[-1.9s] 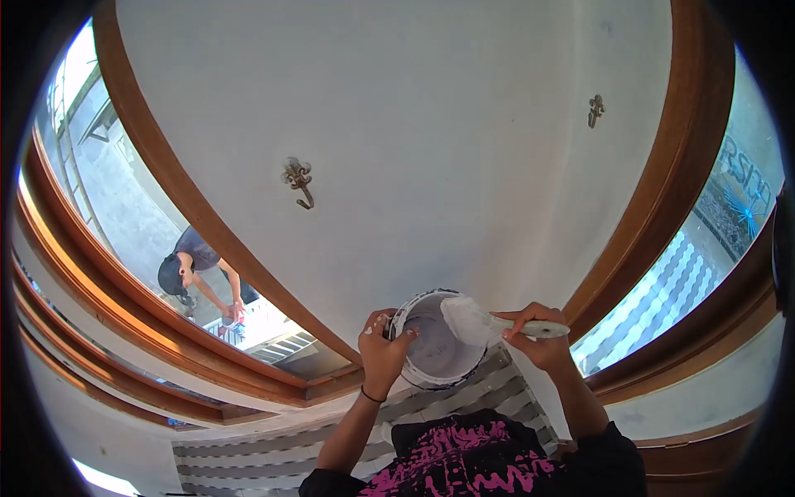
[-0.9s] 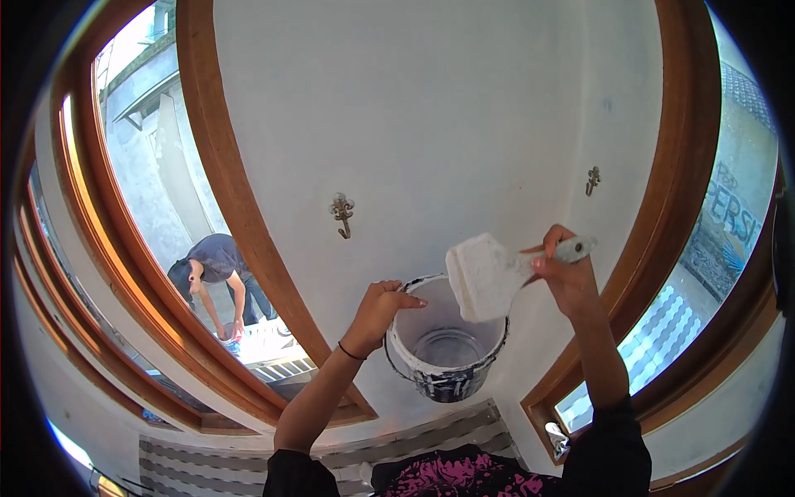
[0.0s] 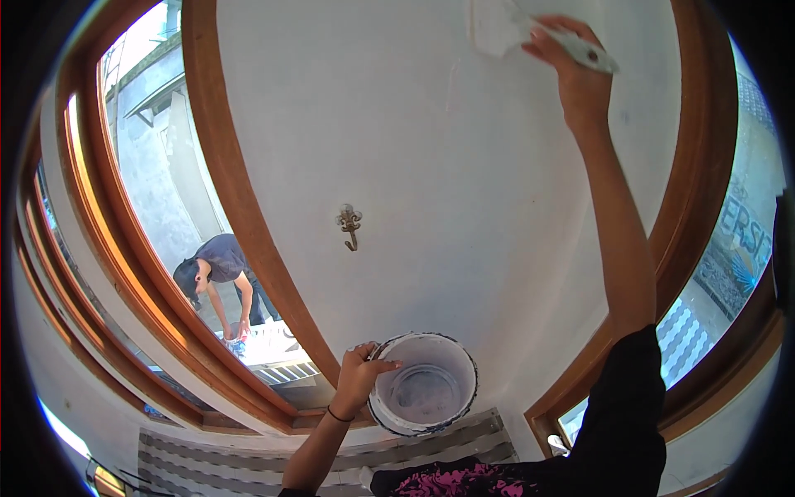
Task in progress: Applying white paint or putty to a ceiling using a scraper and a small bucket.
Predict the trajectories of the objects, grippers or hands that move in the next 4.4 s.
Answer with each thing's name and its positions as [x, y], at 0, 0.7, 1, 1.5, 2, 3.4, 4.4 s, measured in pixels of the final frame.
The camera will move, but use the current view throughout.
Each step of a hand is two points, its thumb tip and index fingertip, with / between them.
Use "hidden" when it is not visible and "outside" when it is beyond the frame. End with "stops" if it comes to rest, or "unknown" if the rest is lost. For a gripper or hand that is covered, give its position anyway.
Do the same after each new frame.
small paint bucket: [424, 383] [422, 396] [429, 394] [426, 399] [420, 406] stops
wide white paintbrush: [524, 30] [482, 166] [481, 84] [458, 29] [477, 193] [471, 227] [462, 190]
left hand: [397, 364]/[390, 365] [397, 379]/[394, 376] [404, 377]/[401, 372] [402, 385]/[399, 380] [395, 393]/[394, 384] stops
right hand: [539, 35]/[542, 22] [508, 176]/[492, 170] [495, 84]/[482, 75] [470, 54]/[455, 37] [497, 197]/[485, 196] [488, 240]/[477, 235] [469, 217]/[466, 213]

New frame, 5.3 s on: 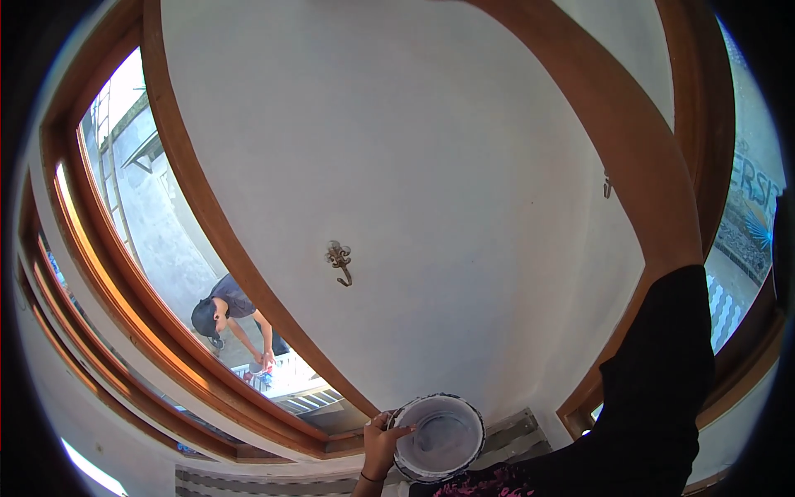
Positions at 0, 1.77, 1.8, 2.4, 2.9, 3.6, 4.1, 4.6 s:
small paint bucket: [437, 437] [432, 442] [432, 441] [437, 441] [441, 447] [433, 450] [430, 458] [429, 463]
wide white paintbrush: hidden [446, 26] [453, 22] [476, 68] [460, 258] [443, 267] [433, 272] [436, 321]
left hand: [410, 429]/[409, 417] [400, 433]/[401, 428] [404, 436]/[402, 430] [403, 431]/[407, 425] [416, 439]/[414, 431] [407, 444]/[404, 439] [405, 452]/[403, 441] [403, 457]/[401, 448]
right hand: outside [467, 29]/[461, 17] [471, 34]/[464, 23] [486, 86]/[492, 82] [475, 265]/[465, 255] outside [441, 305]/[434, 303] [462, 338]/[444, 336]

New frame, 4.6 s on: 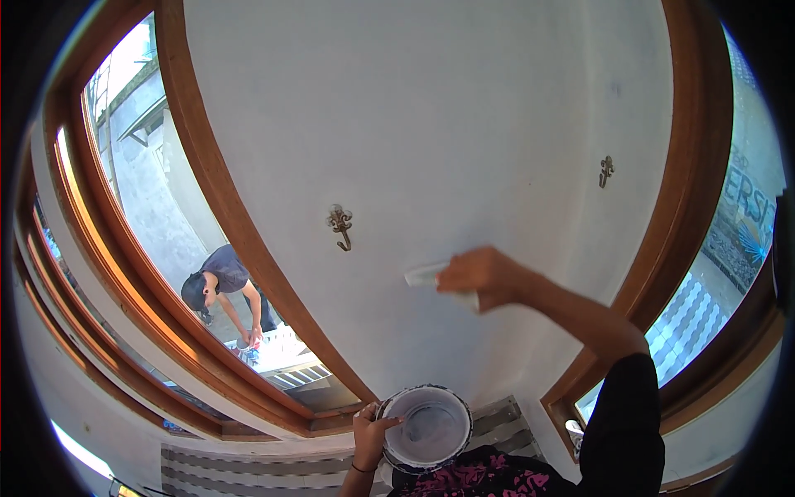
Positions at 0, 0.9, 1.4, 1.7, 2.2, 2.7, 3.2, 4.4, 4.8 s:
small paint bucket: [425, 427] [423, 434] [421, 423] [414, 416] [408, 411] [415, 406] [423, 406] [418, 390] [423, 387]
wide white paintbrush: [440, 277] [422, 177] [455, 297] [483, 339] [440, 415] [433, 416] [435, 407] [465, 384] [468, 360]
left hand: [399, 420]/[397, 411] [395, 428]/[393, 416] [394, 419]/[388, 410] [390, 415]/[379, 406] [390, 415]/[382, 402] [402, 420]/[396, 410] [410, 423]/[406, 410] [392, 388]/[383, 386] [394, 386]/[384, 386]
right hand: [464, 295]/[447, 290] [432, 212]/[426, 208] [465, 320]/[460, 316] [492, 337]/[497, 332] [456, 408]/[450, 408] [431, 401]/[423, 403] [426, 396]/[422, 391] [484, 387]/[488, 382] [494, 361]/[494, 351]

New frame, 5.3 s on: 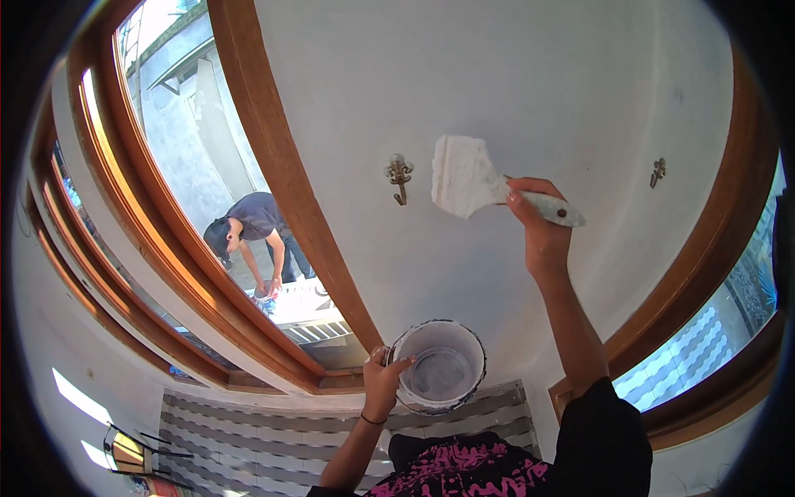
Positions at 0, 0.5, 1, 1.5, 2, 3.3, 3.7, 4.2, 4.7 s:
small paint bucket: [439, 367] [415, 376] [407, 378] [406, 382] [399, 384] stops
wide white paintbrush: [487, 185] [503, 158] [467, 258] [465, 128] [471, 276] [494, 191] [438, 125] [484, 209] [478, 151]
left hand: [410, 358]/[403, 362] [390, 374]/[382, 373] [383, 375]/[377, 371] [383, 378]/[378, 374] [374, 379]/[371, 372] [367, 383]/[362, 376] [370, 380]/[366, 373] [374, 381]/[365, 379] [376, 384]/[364, 382]
right hand: [514, 194]/[512, 185] [519, 180]/[516, 165] [477, 292]/[465, 286] [488, 173]/[469, 165] [483, 300]/[470, 295] [514, 221]/[525, 228] [470, 160]/[481, 164] [494, 247]/[492, 248] [491, 191]/[485, 192]

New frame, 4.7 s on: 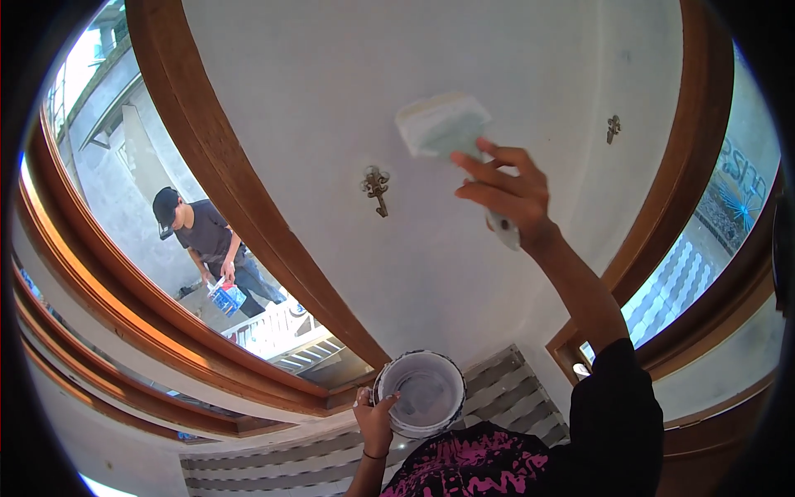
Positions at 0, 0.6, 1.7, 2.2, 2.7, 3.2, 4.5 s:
small paint bucket: [419, 393] [415, 398] [424, 403] [420, 411] [397, 428] stops
wide white paintbrush: [457, 148] [457, 259] [452, 268] [384, 284] [381, 301] [379, 284] [399, 335]
left hand: [396, 396]/[384, 397] [391, 402]/[381, 400] [398, 405]/[389, 403] [397, 413]/[387, 410] [375, 430]/[364, 433] stops
right hand: [477, 186]/[473, 189] [468, 289]/[468, 292] [460, 297]/[462, 298] [398, 324]/[402, 325] [386, 329]/[392, 331] [385, 317]/[388, 320] [408, 355]/[409, 355]

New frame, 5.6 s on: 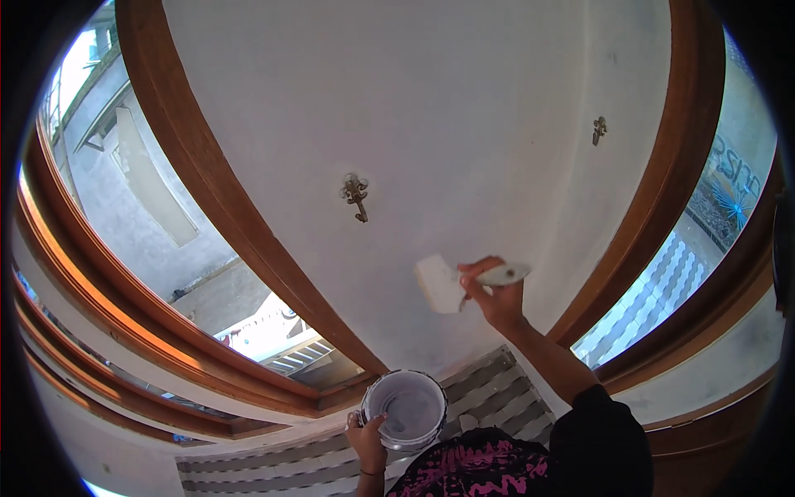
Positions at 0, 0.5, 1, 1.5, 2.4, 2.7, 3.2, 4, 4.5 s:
wide white paintbrush: [461, 281] [427, 225] [423, 230] [434, 232] [437, 234] [428, 236] [426, 250] [427, 277] [444, 227]
right hand: [465, 279]/[468, 277] [435, 228]/[444, 223] [428, 239]/[438, 237] [440, 241]/[450, 238] [443, 235]/[450, 232] [435, 243]/[442, 240] [433, 256]/[440, 256] [438, 289]/[448, 294] [458, 237]/[466, 243]

